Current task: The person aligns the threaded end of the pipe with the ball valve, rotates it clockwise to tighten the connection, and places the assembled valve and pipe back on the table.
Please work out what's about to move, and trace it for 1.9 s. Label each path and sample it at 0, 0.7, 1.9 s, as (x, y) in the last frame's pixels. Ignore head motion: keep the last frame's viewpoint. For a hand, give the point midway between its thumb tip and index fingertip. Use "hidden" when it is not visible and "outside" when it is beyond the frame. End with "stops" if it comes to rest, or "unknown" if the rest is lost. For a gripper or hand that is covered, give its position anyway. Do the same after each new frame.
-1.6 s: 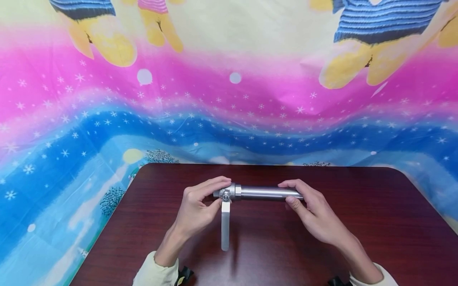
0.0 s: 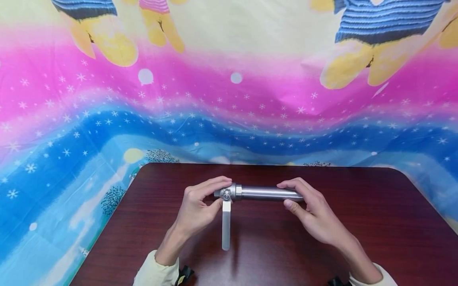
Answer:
steel ball valve with lever handle: (227, 197) (227, 195) (229, 210)
threaded steel pipe: (271, 193) (273, 192) (269, 209)
left hand: (229, 191) (229, 191) (232, 204)
right hand: (283, 195) (285, 195) (283, 211)

